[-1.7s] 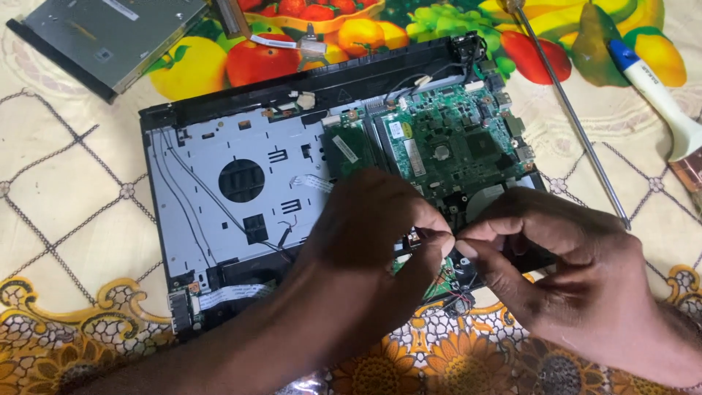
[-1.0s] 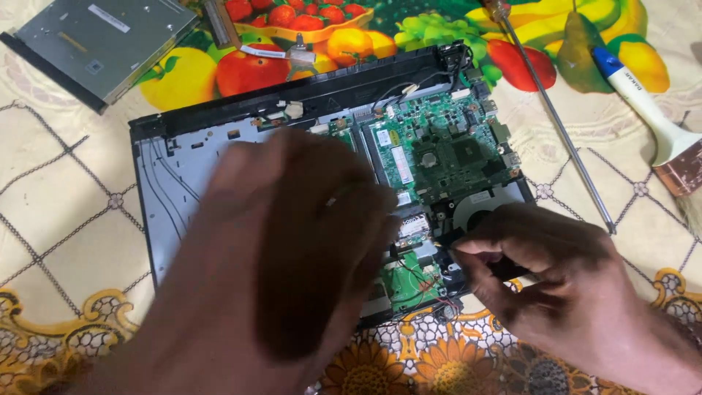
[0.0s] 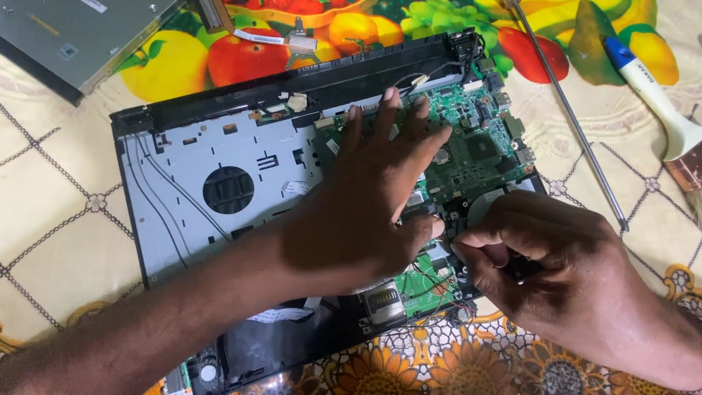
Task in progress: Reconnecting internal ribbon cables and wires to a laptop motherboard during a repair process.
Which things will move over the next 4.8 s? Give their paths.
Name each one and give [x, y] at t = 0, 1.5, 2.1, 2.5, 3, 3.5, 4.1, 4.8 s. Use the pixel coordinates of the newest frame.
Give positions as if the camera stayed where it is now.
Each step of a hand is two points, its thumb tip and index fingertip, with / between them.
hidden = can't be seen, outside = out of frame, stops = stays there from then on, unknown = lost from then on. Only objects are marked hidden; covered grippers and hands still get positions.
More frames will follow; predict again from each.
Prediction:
left hand: [438, 222]/[448, 121] [442, 229]/[446, 132] [442, 229]/[446, 132] [439, 230]/[445, 133] [437, 229]/[446, 137] [439, 228]/[445, 131] stops

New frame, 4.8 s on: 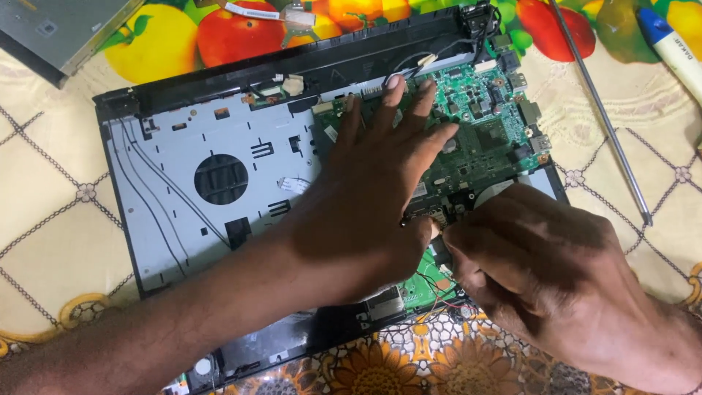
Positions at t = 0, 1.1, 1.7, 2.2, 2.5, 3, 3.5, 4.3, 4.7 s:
thin black antenna wire: [223, 240] [194, 214] [278, 184] [284, 178] [266, 211] [231, 260] [228, 253] stops
thin black antenna wire: [181, 269] [181, 269] [181, 269] [181, 269] [192, 379] [179, 306] [170, 310] [171, 299] [174, 292]
left hand: [434, 222]/[454, 118] [430, 165]/[457, 109] outside outside outside [375, 382]/outside [465, 338]/[397, 387] [400, 289]/[366, 342] [409, 294]/[381, 326]
right hand: [455, 259]/[451, 245] [486, 245]/[478, 222] [503, 156]/[506, 154] [480, 169]/[475, 170] [485, 214]/[477, 198] [540, 246]/[526, 221] [500, 327]/[485, 301] [455, 304]/[435, 283] [459, 301]/[442, 268]

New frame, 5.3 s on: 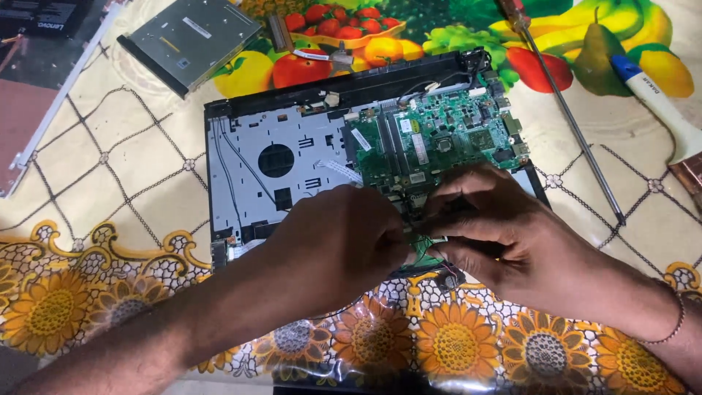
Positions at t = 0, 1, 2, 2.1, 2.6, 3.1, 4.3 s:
thin black antenna wire: [239, 219] [280, 189] [250, 181] [239, 197] [313, 213] [253, 189] [263, 187]
left hand: [400, 244]/[372, 272] [434, 252]/[401, 266] [402, 207]/[417, 196] [414, 219]/[431, 208] [346, 183]/[366, 175] [419, 200]/[387, 228] [378, 210]/[404, 207]
right hand: [441, 258]/[418, 238] [445, 240]/[438, 235] [455, 229]/[450, 224] [467, 230]/[461, 217] [500, 196]/[481, 167] [452, 218]/[438, 208] [444, 226]/[427, 203]

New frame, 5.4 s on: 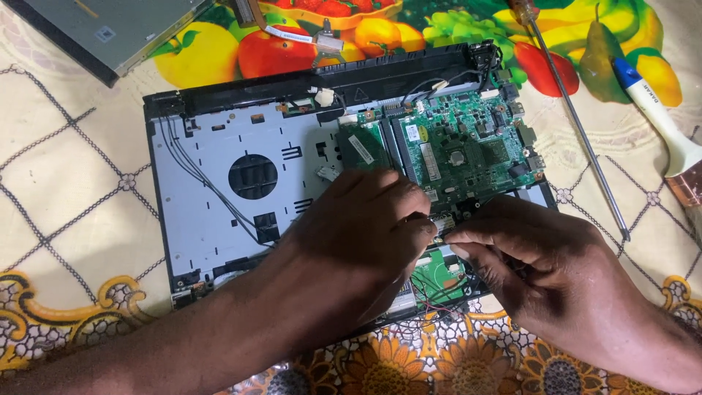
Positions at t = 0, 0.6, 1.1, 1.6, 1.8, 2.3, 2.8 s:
left hand: [402, 241]/[420, 239] [434, 236]/[427, 237] [438, 237]/[430, 233] [434, 231]/[426, 233] [435, 233]/[424, 235] [431, 230]/[426, 225] [429, 232]/[424, 226]
right hand: [460, 256]/[448, 237] [464, 260]/[449, 242] [458, 246]/[449, 248] [452, 252]/[443, 243] [453, 259]/[445, 240] [475, 267]/[445, 235] [487, 313]/[463, 243]

